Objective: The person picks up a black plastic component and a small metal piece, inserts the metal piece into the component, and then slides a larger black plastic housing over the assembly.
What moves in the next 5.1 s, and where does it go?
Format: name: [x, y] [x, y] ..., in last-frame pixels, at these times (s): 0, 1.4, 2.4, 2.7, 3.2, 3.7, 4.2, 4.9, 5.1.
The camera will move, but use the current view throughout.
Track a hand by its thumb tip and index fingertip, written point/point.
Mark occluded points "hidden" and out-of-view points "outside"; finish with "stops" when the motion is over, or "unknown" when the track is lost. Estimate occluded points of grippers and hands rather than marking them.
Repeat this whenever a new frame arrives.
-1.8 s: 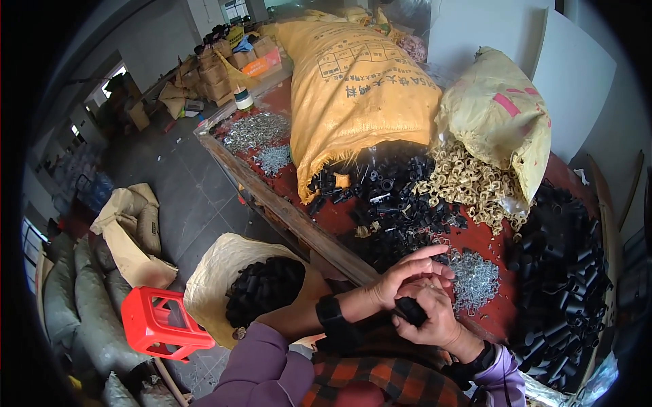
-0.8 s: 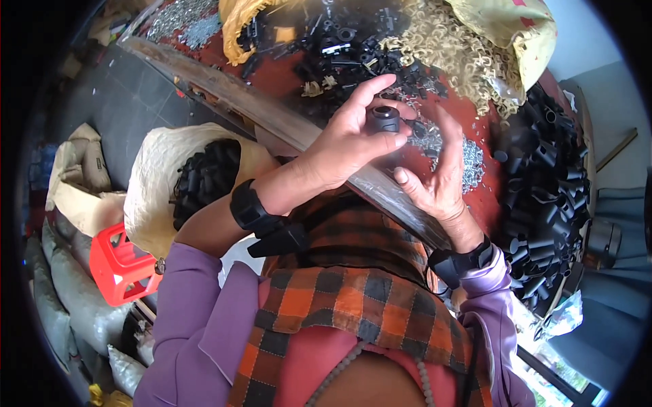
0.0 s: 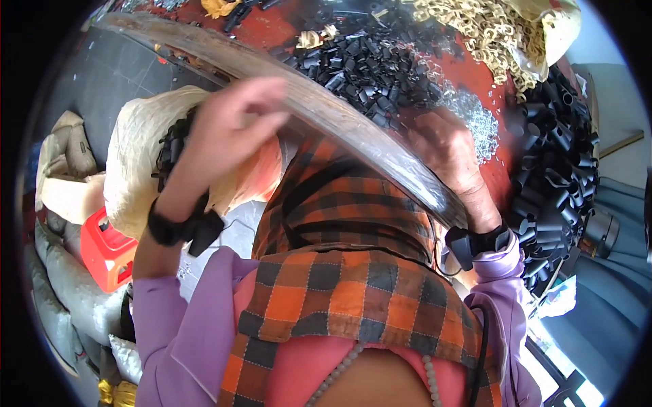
black plastic component with stem: hidden [325, 31] [365, 85] [399, 115] [408, 128] [398, 125] [397, 112] stops
left hand: [278, 118]/[281, 83] [317, 30]/[324, 29] [367, 93]/[380, 87] [389, 102]/[400, 99] [406, 136]/[416, 140] [386, 120]/[401, 124] [383, 111]/[396, 115] stops
right hand: [418, 134]/[420, 123] [439, 133]/[438, 126] [417, 113]/[420, 106] [428, 124]/[431, 119] [411, 143]/[413, 139] [422, 132]/[427, 130] [422, 145]/[424, 133] [424, 146]/[430, 131] [424, 145]/[431, 132]

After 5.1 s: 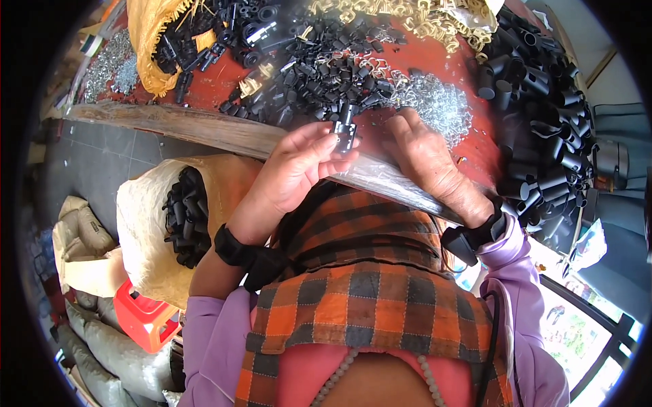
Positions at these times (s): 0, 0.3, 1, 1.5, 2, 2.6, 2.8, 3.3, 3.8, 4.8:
black plastic component with stem: [344, 131] [351, 129] [366, 132] [366, 132] [364, 133] [368, 134] [374, 137] [374, 141] [357, 132] [343, 114]
small metal wire clip: hidden [378, 139] [383, 143] [394, 138] [389, 143] [388, 143] [384, 148] hidden hidden hidden
left hand: [330, 136]/[344, 128] [337, 136]/[349, 126] [343, 140]/[364, 127] [346, 138]/[363, 129] [340, 139]/[362, 123] [347, 141]/[368, 130] [354, 144]/[372, 132] [354, 144]/[369, 134] [343, 140]/[357, 130] [332, 125]/[343, 107]
right hand: [391, 144]/[394, 129] [388, 140]/[395, 135] [395, 138]/[389, 141] [408, 136]/[402, 136] [401, 140]/[394, 142] [400, 144]/[400, 143] [392, 148]/[396, 143] [387, 159]/[391, 150] [393, 140]/[397, 134] [417, 47]/[413, 39]

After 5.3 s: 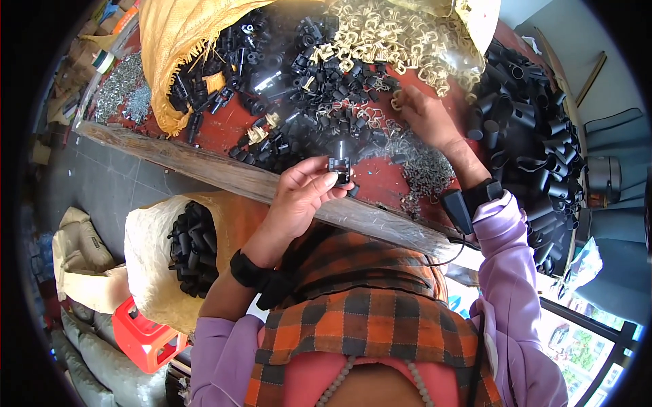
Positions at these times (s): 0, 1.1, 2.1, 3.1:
beige plastic clip: [397, 103] [399, 105] [361, 160] [336, 172]
right hand: [401, 107]/[399, 94] [407, 103]/[403, 101] [369, 148]/[371, 147] [410, 89]/[408, 82]

